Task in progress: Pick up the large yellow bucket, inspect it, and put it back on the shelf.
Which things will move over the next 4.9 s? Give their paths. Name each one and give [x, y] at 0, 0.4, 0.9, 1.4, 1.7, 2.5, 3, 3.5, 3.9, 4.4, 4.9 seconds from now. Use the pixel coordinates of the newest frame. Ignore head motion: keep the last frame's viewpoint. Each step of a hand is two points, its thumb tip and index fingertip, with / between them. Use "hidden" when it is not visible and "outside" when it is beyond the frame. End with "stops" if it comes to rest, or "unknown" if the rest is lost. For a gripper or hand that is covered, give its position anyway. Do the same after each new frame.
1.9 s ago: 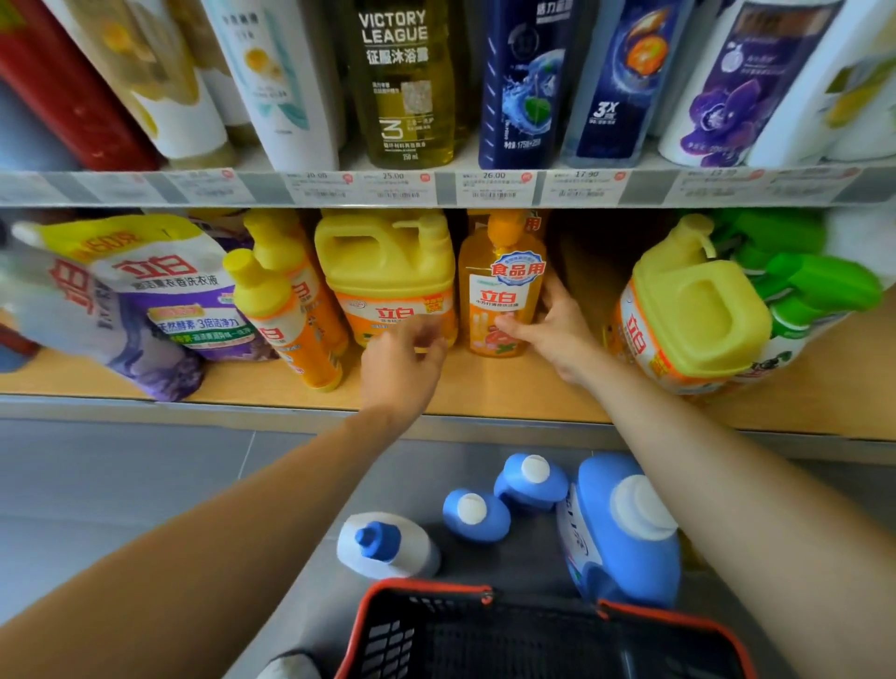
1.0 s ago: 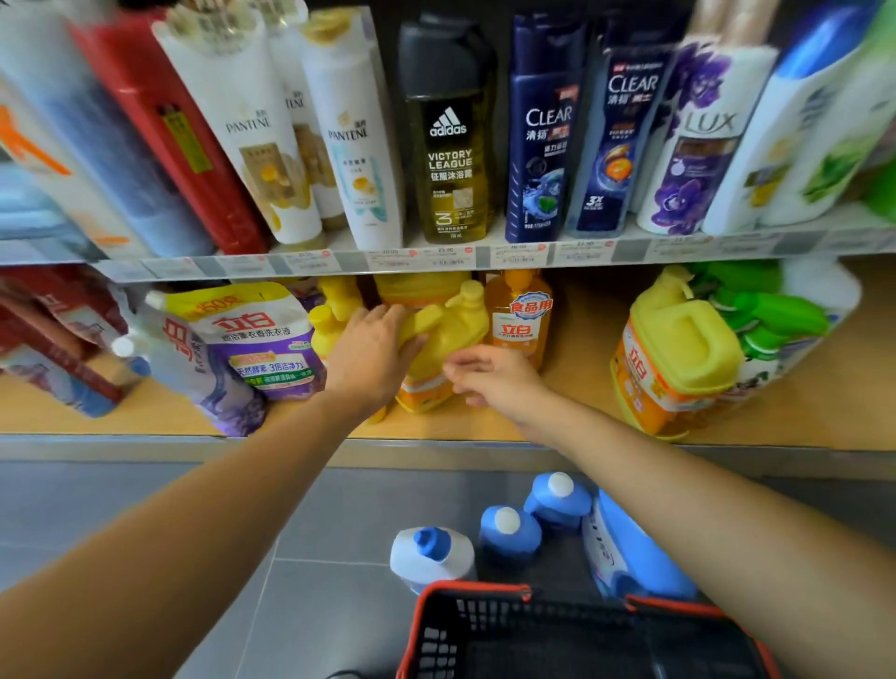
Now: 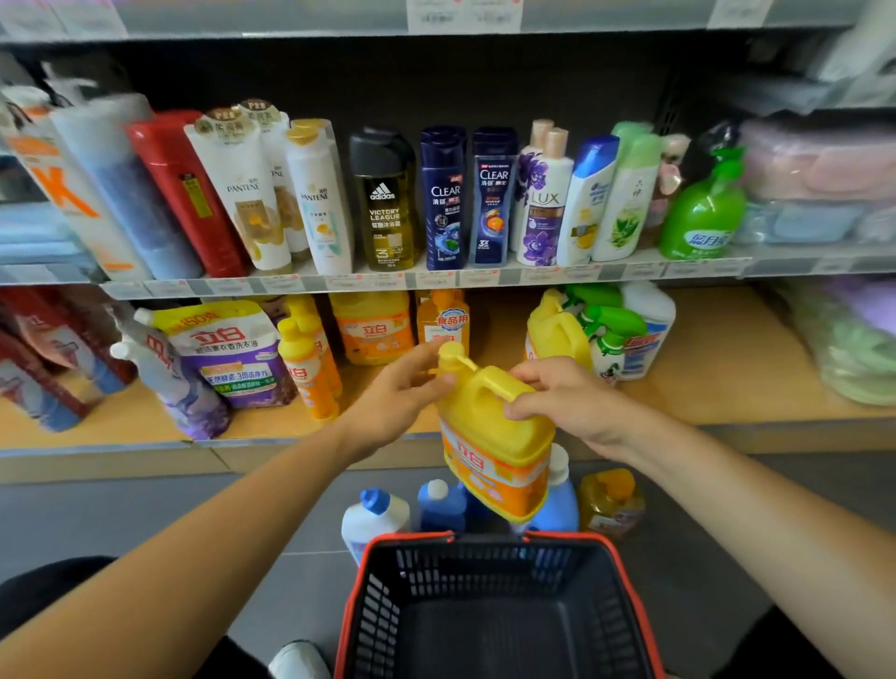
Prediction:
large yellow detergent jug: [494, 441] [545, 445] [558, 467] [558, 457] [550, 446] [539, 440] [535, 450] [537, 443] [546, 404] [512, 370] [517, 417]
left hand: [454, 377]/[457, 344] [495, 428]/[508, 394] [520, 446]/[519, 430] [511, 435]/[520, 401] [491, 393]/[507, 362] [497, 402]/[496, 354] [492, 404]/[500, 362] [484, 378]/[505, 364] [481, 469]/[479, 418] [473, 420]/[444, 357] [509, 454]/[505, 371]
right hand: [501, 412]/[496, 405] [545, 414]/[543, 408] [552, 438]/[554, 432] [559, 416]/[546, 407] [572, 398]/[551, 388] [559, 402]/[541, 388] [564, 398]/[543, 389] [559, 397]/[541, 386] [604, 349]/[592, 347] [606, 355]/[601, 331] [517, 468]/[509, 368]

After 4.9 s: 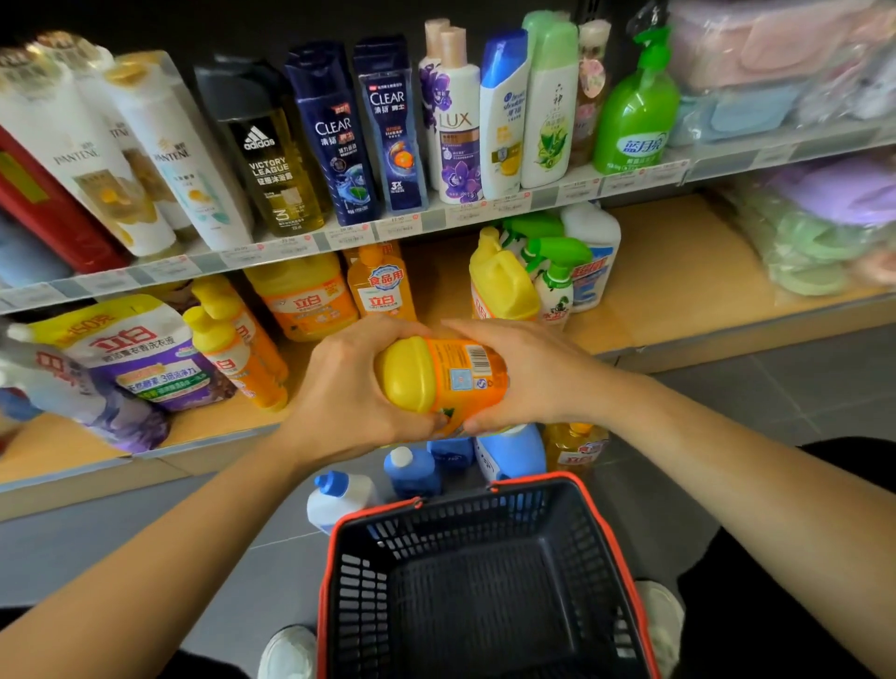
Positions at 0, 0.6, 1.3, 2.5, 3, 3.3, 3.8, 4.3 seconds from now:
large yellow detergent jug: [445, 381] [465, 386] [459, 380] [462, 362] [471, 333] [424, 313] [261, 407] [288, 474]
left hand: [444, 421]/[430, 331] [438, 373]/[446, 334] [405, 346]/[415, 303] [384, 344]/[387, 317] [426, 391]/[437, 407] [346, 339]/[354, 332] [278, 357]/[252, 367] [304, 439]/[292, 453]
right hand: [459, 433]/[439, 324] [473, 414]/[465, 360] [474, 408]/[472, 346] [486, 366]/[481, 327] [503, 318]/[501, 285] [474, 343]/[469, 340] [400, 448]/[398, 419] [404, 481]/[389, 452]

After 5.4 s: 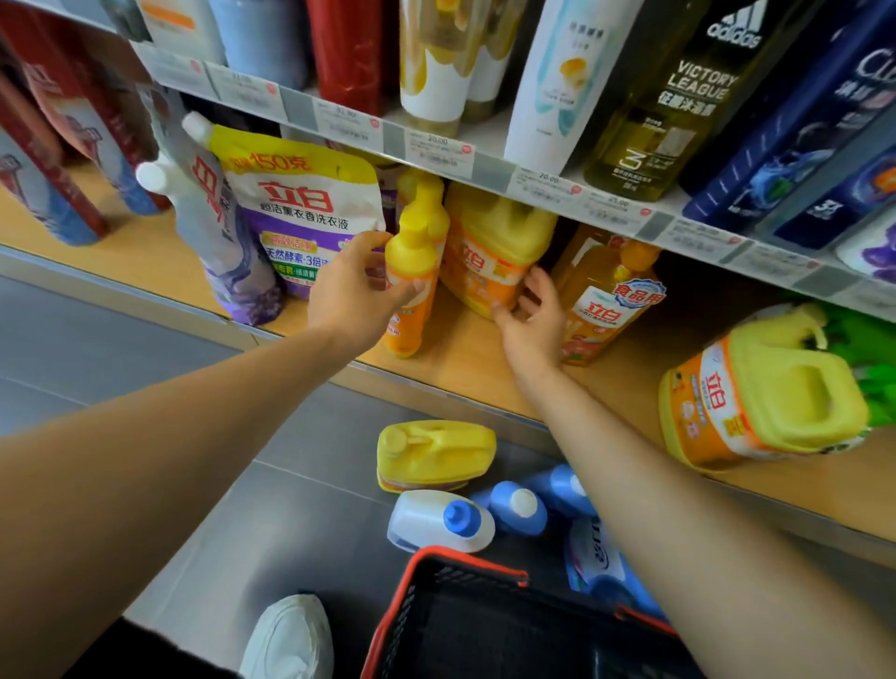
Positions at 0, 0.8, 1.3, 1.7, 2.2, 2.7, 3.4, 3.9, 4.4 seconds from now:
large yellow detergent jug: [493, 252] [468, 259] [478, 280] [507, 317] [681, 483] outside outside outside outside
left hand: [423, 278]/[391, 234] [426, 284]/[393, 244] [421, 278]/[390, 240] [418, 294]/[379, 255] [702, 485]/[722, 367] outside outside outside outside
right hand: [490, 304]/[530, 272] [452, 267]/[495, 233] [496, 277]/[512, 256] [500, 341]/[553, 298] [616, 487]/[663, 379] outside/[782, 626] outside/[808, 671] outside/[806, 663] outside

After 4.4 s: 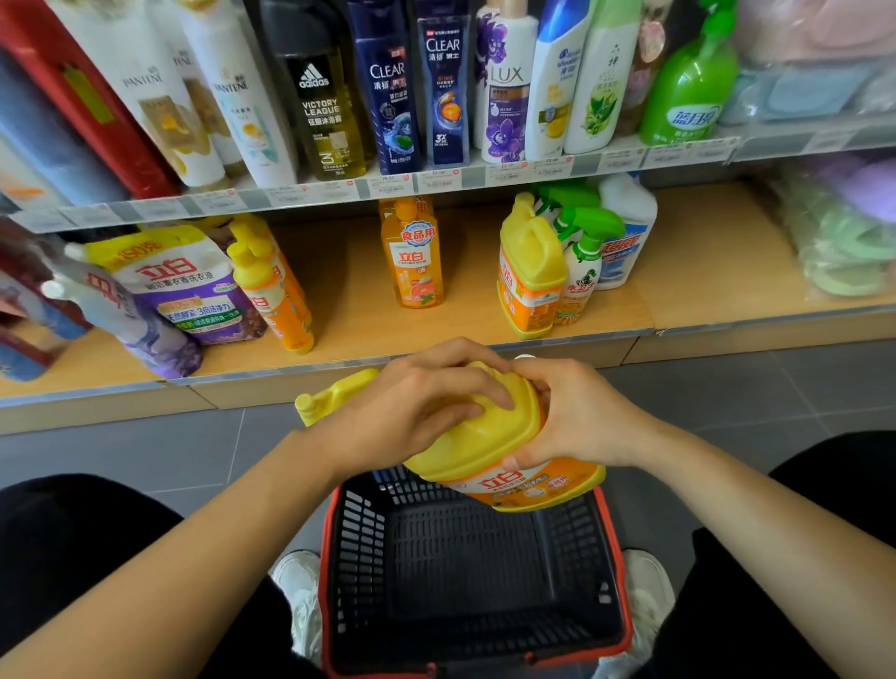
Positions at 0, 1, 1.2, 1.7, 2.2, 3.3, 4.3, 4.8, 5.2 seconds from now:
large yellow detergent jug: [501, 441] [487, 428] [486, 429] [494, 434] [488, 427] [487, 297] [485, 384] [498, 387] [507, 388]
left hand: [482, 405]/[507, 396] [452, 363]/[461, 342] [433, 335]/[443, 329] [486, 399]/[492, 340] [455, 350]/[450, 311] [457, 340]/[436, 302] [492, 385]/[490, 317] [480, 376]/[503, 321] [480, 361]/[496, 308]
right hand: [502, 467]/[482, 379] [496, 443]/[480, 356] [499, 441]/[482, 357] [481, 450]/[469, 357] [484, 424]/[477, 359] [548, 299]/[522, 317] [484, 430]/[483, 337] [481, 418]/[490, 334] [482, 405]/[492, 331]

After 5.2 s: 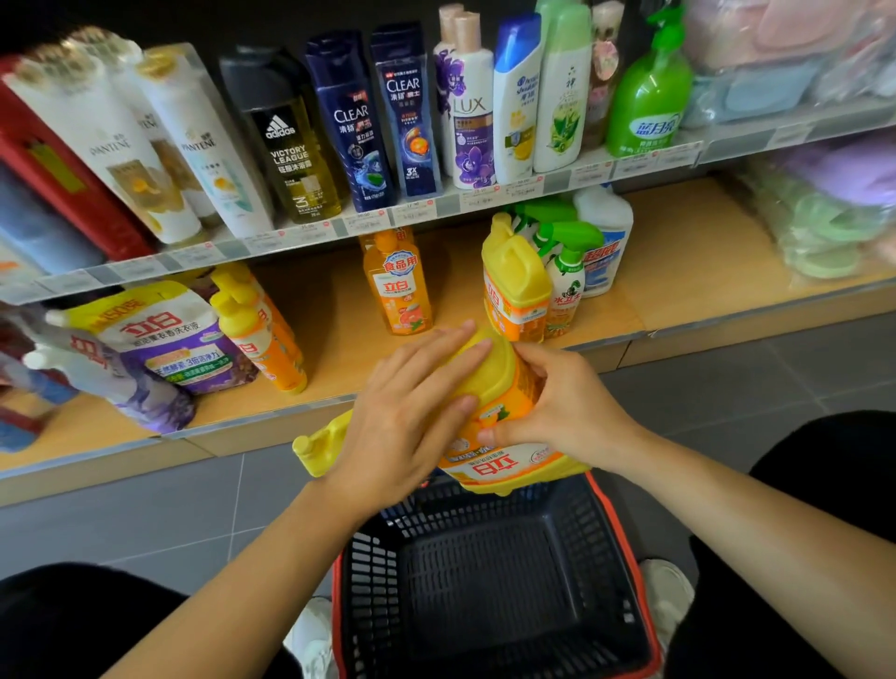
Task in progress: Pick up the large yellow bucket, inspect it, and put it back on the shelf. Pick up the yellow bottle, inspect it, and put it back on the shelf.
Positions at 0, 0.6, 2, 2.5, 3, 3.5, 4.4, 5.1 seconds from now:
large yellow detergent jug: [501, 417] [484, 404] [469, 335] [380, 351] [353, 334] [356, 315] [319, 281] [319, 281]
slim yellow dish soap bottle with orange label: [259, 344] [259, 344] [259, 344] [259, 344] [259, 344] [259, 344] [271, 343] [403, 372]
left hand: [471, 394]/[481, 339] [396, 353]/[421, 337] [409, 396]/[422, 402] [322, 353]/[325, 356] [296, 302]/[301, 311] [327, 320]/[327, 302] [256, 324]/[232, 318] [318, 294]/[323, 292]
right hand: [479, 437]/[481, 359] [487, 419]/[489, 349] [513, 302]/[517, 273] [412, 323]/[411, 330] [386, 316]/[385, 346] [369, 348]/[380, 316] [312, 341]/[327, 347] [373, 406]/[372, 354]

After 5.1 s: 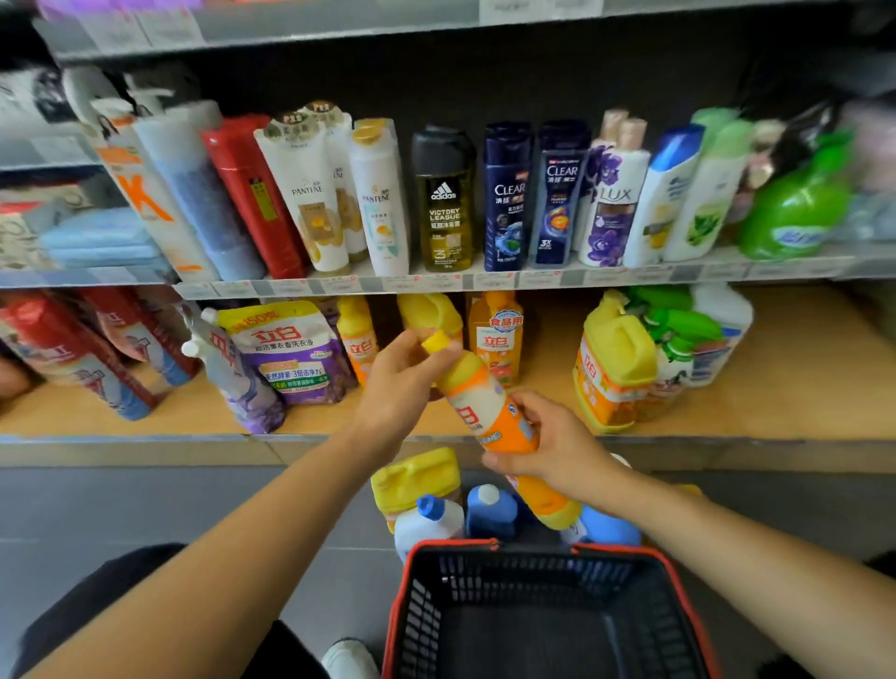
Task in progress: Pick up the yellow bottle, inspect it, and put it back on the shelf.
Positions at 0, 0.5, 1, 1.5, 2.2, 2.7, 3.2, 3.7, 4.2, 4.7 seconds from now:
slim yellow dish soap bottle with orange label: [497, 427] [542, 456] [536, 439] [546, 453] [537, 444] [565, 411] [596, 472] [600, 507] [573, 498] [581, 447]
left hand: [456, 341]/[458, 340] [507, 336]/[523, 314] [513, 338]/[522, 333] [509, 342]/[520, 311] [493, 352]/[495, 335] [472, 382]/[472, 367] [565, 418]/[571, 387] [562, 422]/[556, 402] [538, 431]/[539, 400] [555, 461]/[543, 417]
right hand: [481, 457]/[487, 406] [552, 478]/[523, 445] [537, 477]/[545, 435] [561, 466]/[534, 435] [546, 516]/[534, 420] [591, 436]/[608, 384] [556, 463]/[574, 406] [537, 467]/[565, 428] [546, 458]/[554, 405] [573, 417]/[591, 364]

